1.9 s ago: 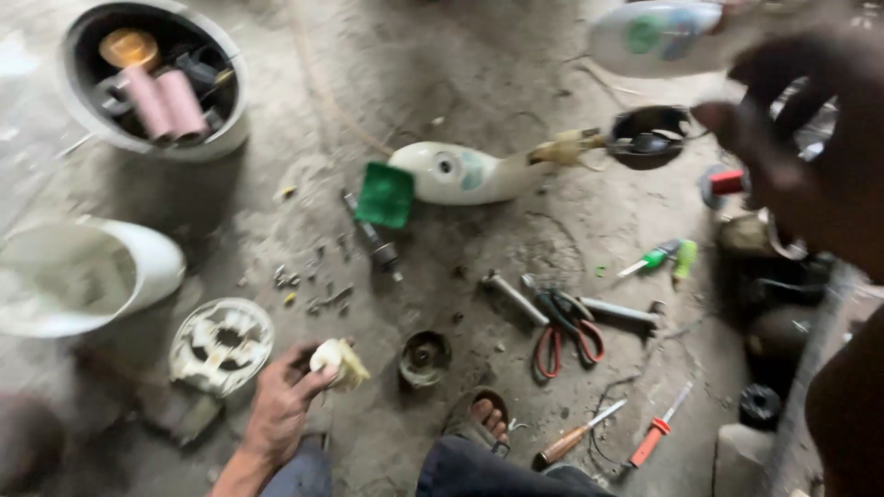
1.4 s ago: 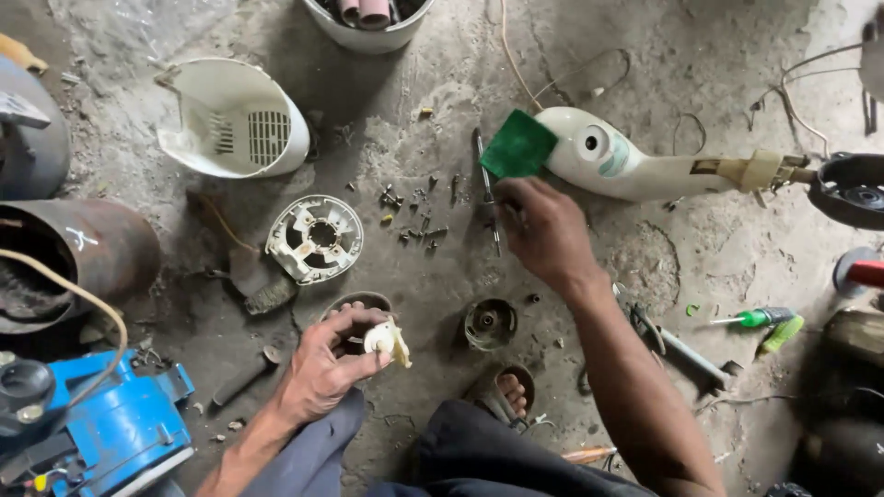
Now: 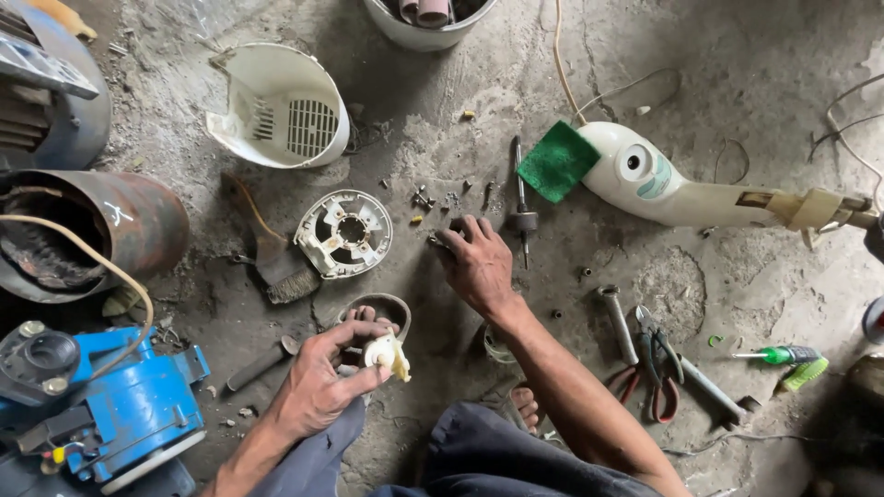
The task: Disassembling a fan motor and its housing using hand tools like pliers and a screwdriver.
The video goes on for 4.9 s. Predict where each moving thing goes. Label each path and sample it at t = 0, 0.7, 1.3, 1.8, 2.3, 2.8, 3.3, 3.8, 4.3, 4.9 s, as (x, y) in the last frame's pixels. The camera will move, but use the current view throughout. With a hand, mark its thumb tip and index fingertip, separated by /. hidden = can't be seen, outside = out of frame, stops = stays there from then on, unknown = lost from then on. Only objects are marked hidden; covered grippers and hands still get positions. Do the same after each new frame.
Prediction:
cream plastic fan gearbox: (385, 356) (372, 363) (374, 352) (388, 321) (400, 318) (392, 315) (390, 316) (394, 315) (373, 321) (376, 287)
small dark screw: hidden hidden hidden (458, 256) (408, 305) hidden hidden hidden hidden hidden
left hand: (383, 378)/(391, 342) (368, 384)/(380, 345) (369, 372)/(376, 333) (392, 335)/(388, 303) (412, 334)/(400, 301) (408, 331)/(400, 298) (398, 335)/(396, 300) (395, 341)/(395, 301) (382, 343)/(369, 306) (385, 298)/(362, 276)
right hand: (442, 250)/(440, 235) (436, 212)/(424, 190) (422, 217)/(422, 202) (471, 261)/(471, 252) (411, 310)/(412, 303) (407, 308)/(408, 304) (411, 307)/(412, 303) (418, 312)/(421, 315) (437, 224)/(431, 213) (424, 270)/(424, 260)

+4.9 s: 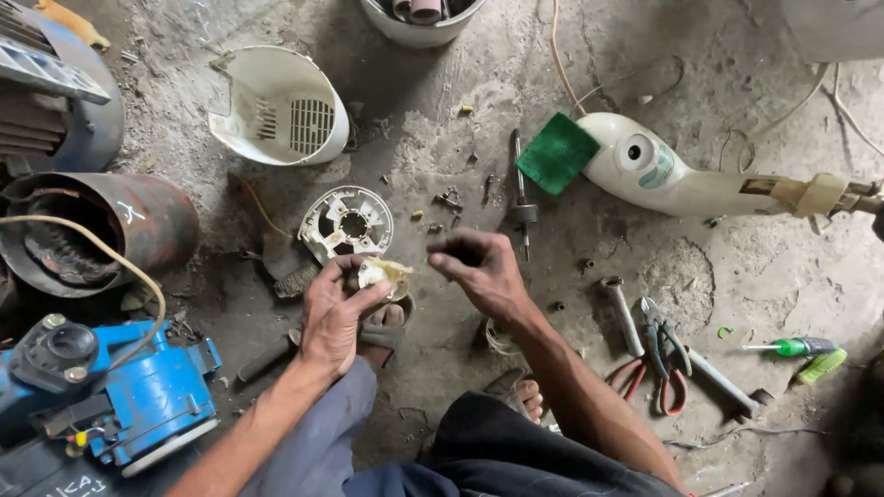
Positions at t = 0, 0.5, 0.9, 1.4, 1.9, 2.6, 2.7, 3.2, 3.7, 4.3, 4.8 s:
cream plastic fan gearbox: (383, 276) (404, 276) (428, 276) (450, 282) (462, 291) (471, 296) (472, 299) (497, 282) (454, 288) (420, 277) (461, 268)
green and black screwdriver: (793, 347) (793, 347) (793, 347) (793, 347) (793, 347) (793, 347) (793, 347) (793, 347) (793, 347) (793, 347) (842, 340)
small dark screw: (428, 257) (420, 302) hidden hidden hidden hidden hidden hidden hidden hidden hidden
left hand: (391, 287)/(369, 266) (417, 295)/(391, 270) (408, 291)/(398, 264) (424, 292)/(418, 271) (433, 298)/(430, 276) (441, 303)/(439, 280) (443, 306)/(440, 283) (469, 293)/(470, 269) (446, 283)/(445, 266) (414, 271)/(414, 259) (460, 283)/(452, 254)
right hand: (429, 259)/(429, 249) (422, 303)/(421, 296) (457, 311)/(453, 298) (478, 313)/(483, 304) (496, 333)/(495, 311) (501, 338)/(503, 319) (504, 337)/(502, 322) (520, 320)/(523, 300) (698, 322)/(771, 310) (828, 363)/(849, 376) (859, 338)/(869, 340)

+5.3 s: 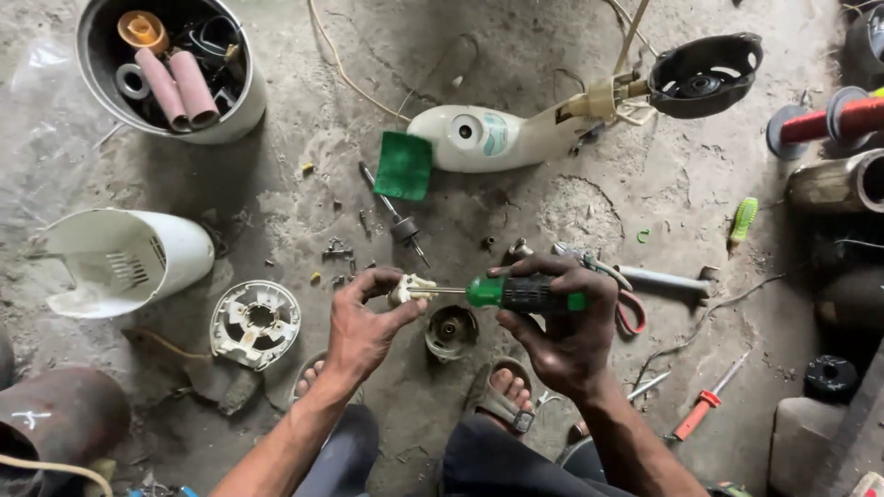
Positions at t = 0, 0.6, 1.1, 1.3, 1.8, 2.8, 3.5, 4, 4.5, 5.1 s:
cream plastic fan gearbox: (412, 290) (400, 296) (376, 309) (371, 311) (371, 310) (375, 315) (374, 311) (395, 320) (399, 325) (369, 321)
green and black screwdriver: (504, 291) (455, 302) (432, 328) (430, 325) (432, 320) (435, 341) (433, 342) (473, 316) (439, 321) (427, 338)
left hand: (428, 306)/(403, 282) (413, 311)/(393, 289) (390, 321)/(375, 300) (385, 321)/(372, 302) (379, 322)/(370, 304) (379, 328)/(378, 301) (378, 325)/(379, 299) (402, 330)/(392, 306) (383, 291)/(398, 294) (355, 281)/(367, 292)
right hand: (500, 309)/(563, 281) (479, 303)/(527, 278) (469, 330)/(482, 293) (471, 324)/(476, 303) (460, 330)/(466, 303) (452, 365)/(456, 328) (459, 352)/(453, 328) (449, 348)/(453, 314) (413, 339)/(429, 307) (460, 346)/(451, 321)

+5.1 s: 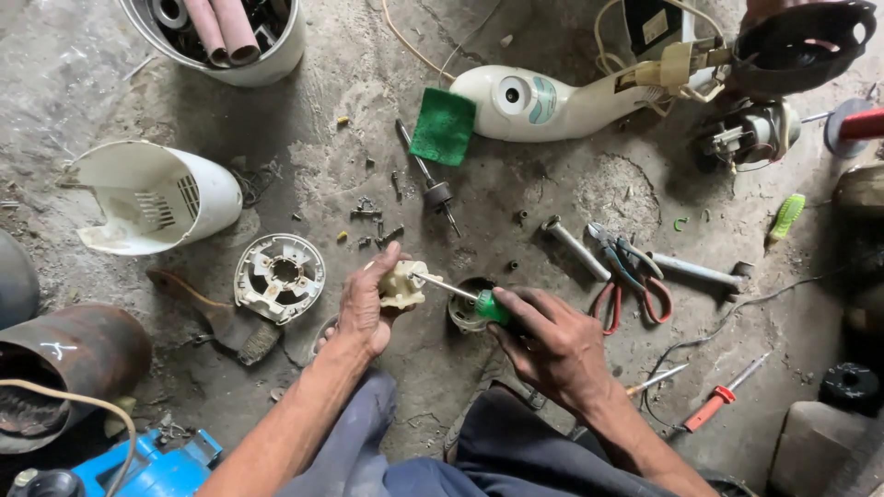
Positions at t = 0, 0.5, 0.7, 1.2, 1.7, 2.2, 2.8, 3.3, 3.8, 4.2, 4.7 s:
cream plastic fan gearbox: (402, 284) (402, 286) (400, 288) (392, 287) (402, 289) (406, 284) (408, 292) (406, 300) (412, 313) (482, 340) (589, 291)
green and black screwdriver: (490, 305) (490, 307) (486, 309) (491, 315) (491, 328) (500, 326) (501, 321) (500, 332) (578, 298) (595, 346) (595, 346)
round metal motor end cover: (472, 305) (472, 305) (472, 305) (472, 305) (472, 305) (472, 305) (472, 305) (472, 305) (472, 305) (472, 305) (491, 293)
left hand: (392, 242)/(402, 256) (394, 244)/(404, 258) (394, 252)/(401, 266) (401, 261)/(399, 264) (412, 265)/(407, 271) (416, 265)/(413, 265) (421, 271)/(417, 276) (418, 283)/(416, 284) (410, 274)/(413, 295) (459, 270)/(489, 318) (475, 324)/(482, 317)
right hand: (499, 319)/(494, 293) (498, 319)/(492, 294) (502, 321)/(488, 296) (487, 334)/(498, 305) (481, 338)/(506, 307) (481, 335)/(506, 311) (485, 334)/(500, 312) (484, 343)/(499, 321) (559, 316)/(576, 301) (489, 369)/(490, 308) (604, 295)/(595, 276)

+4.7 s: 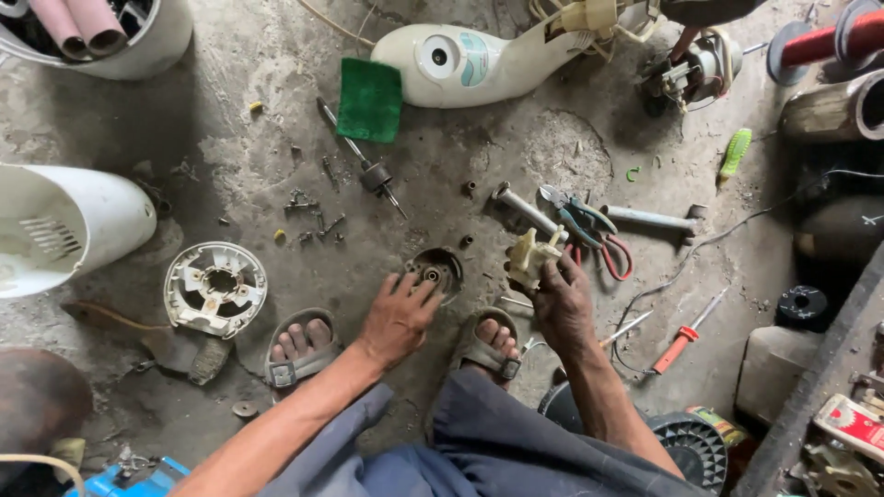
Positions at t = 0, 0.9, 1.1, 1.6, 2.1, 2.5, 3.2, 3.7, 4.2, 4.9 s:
cream plastic fan gearbox: (532, 258) (437, 290) (437, 290) (449, 290) (426, 288) (426, 306) (333, 313) (230, 370) (222, 387) (240, 365)
round metal motor end cover: (435, 275) (412, 270) (411, 270) (425, 269) (405, 279) (423, 297) (327, 299) (216, 358) (211, 369) (231, 343)
left hand: (424, 308)/(430, 300) (403, 277)/(420, 265) (403, 282)/(418, 275) (421, 282)/(423, 303) (425, 317)/(411, 274) (414, 332)/(419, 276) (339, 325)/(329, 285) (237, 368)/(216, 339) (218, 396)/(212, 347) (245, 367)/(229, 319)
right hand: (546, 260)/(537, 242) (425, 319)/(446, 274) (425, 319)/(447, 273) (438, 321)/(453, 274) (451, 315)/(447, 282) (458, 345)/(449, 259) (398, 313)/(391, 275) (327, 255)/(315, 245) (292, 250)/(281, 245) (289, 291)/(277, 284)

